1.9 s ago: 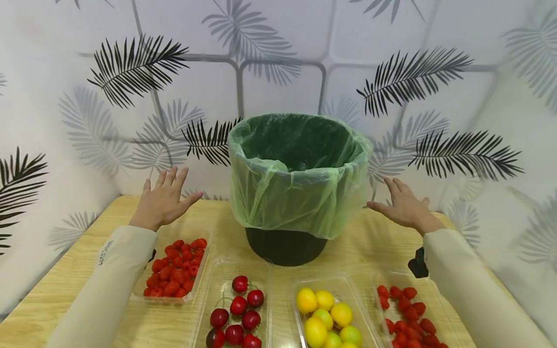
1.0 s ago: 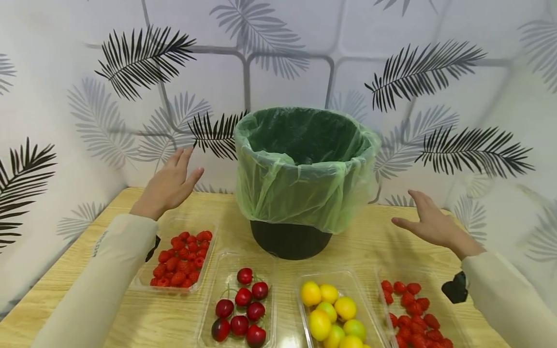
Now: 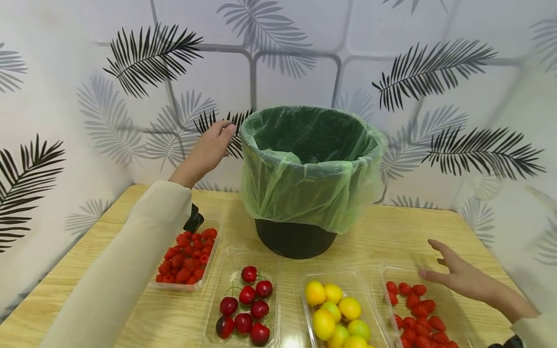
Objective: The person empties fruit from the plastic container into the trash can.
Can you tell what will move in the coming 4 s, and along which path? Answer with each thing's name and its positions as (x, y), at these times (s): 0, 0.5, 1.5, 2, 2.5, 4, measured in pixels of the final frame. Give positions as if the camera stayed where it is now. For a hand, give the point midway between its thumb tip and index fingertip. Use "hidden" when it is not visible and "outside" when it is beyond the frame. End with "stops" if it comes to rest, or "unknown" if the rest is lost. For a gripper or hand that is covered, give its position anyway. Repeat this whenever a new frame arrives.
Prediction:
clear plastic strawberry container: (419, 312) (419, 312) (419, 312) (419, 312) (419, 312) (421, 325)
left hand: (239, 129) (254, 131) stops
right hand: (414, 248) (418, 263) (431, 300) (429, 304) (431, 301) (440, 305)

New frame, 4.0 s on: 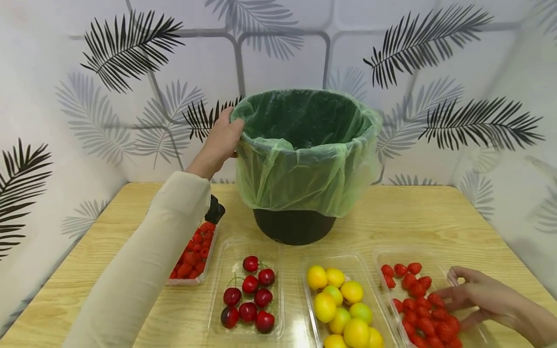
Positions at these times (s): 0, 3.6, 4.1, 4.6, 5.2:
clear plastic strawberry container: (421, 303) hidden (452, 153) (450, 132) (409, 107)

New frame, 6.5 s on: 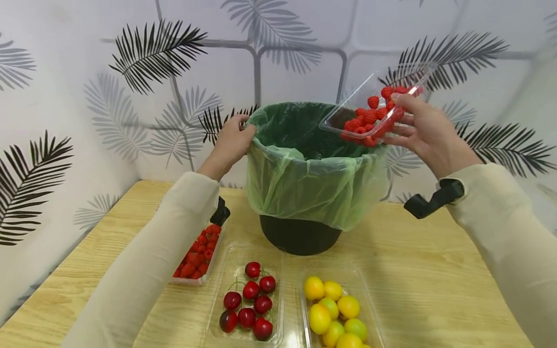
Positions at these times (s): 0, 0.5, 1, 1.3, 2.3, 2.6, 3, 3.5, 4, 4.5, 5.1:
clear plastic strawberry container: (378, 106) (375, 105) (370, 103) (370, 103) (365, 104) (365, 103) (362, 102) (364, 100) (365, 101) (362, 101) (358, 103)
right hand: (386, 101) (379, 102) (377, 104) (377, 104) (372, 107) (372, 106) (370, 106) (371, 103) (370, 105) (366, 106) (364, 107)

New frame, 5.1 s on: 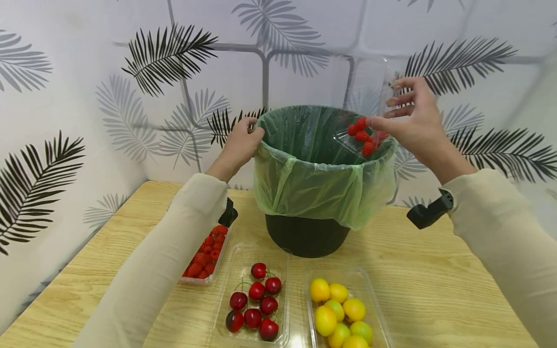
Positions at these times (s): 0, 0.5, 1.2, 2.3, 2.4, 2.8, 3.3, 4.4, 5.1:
clear plastic strawberry container: (366, 106) (358, 108) (355, 112) (376, 87) (380, 82) (401, 74) (442, 93) (471, 143) (468, 174)
right hand: (372, 109) (368, 112) (364, 119) (384, 98) (389, 95) (410, 91) (447, 99) (481, 141) (479, 171)

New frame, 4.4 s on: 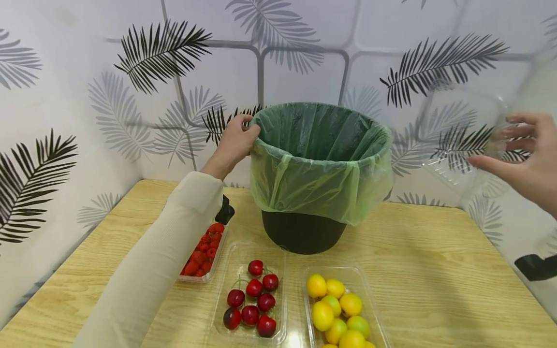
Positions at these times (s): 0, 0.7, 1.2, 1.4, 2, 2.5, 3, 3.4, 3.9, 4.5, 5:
clear plastic strawberry container: (464, 140) (461, 171) (456, 190) (454, 200) (448, 226) (436, 243) (429, 257) (425, 263) (424, 267) (418, 272) (418, 272)
right hand: (474, 138) (472, 167) (470, 181) (467, 188) (454, 209) (445, 222) (431, 234) (426, 241) (425, 245) (426, 249) (433, 248)

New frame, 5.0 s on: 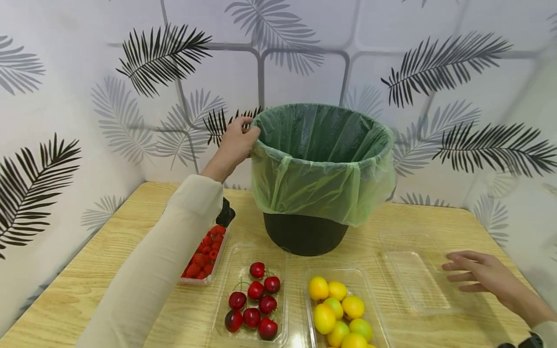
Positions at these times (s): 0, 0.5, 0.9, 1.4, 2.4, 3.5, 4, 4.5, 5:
right hand: (437, 249) (444, 243) (445, 240) (439, 234) (402, 239) (372, 275) (365, 287) (355, 295) (356, 297)

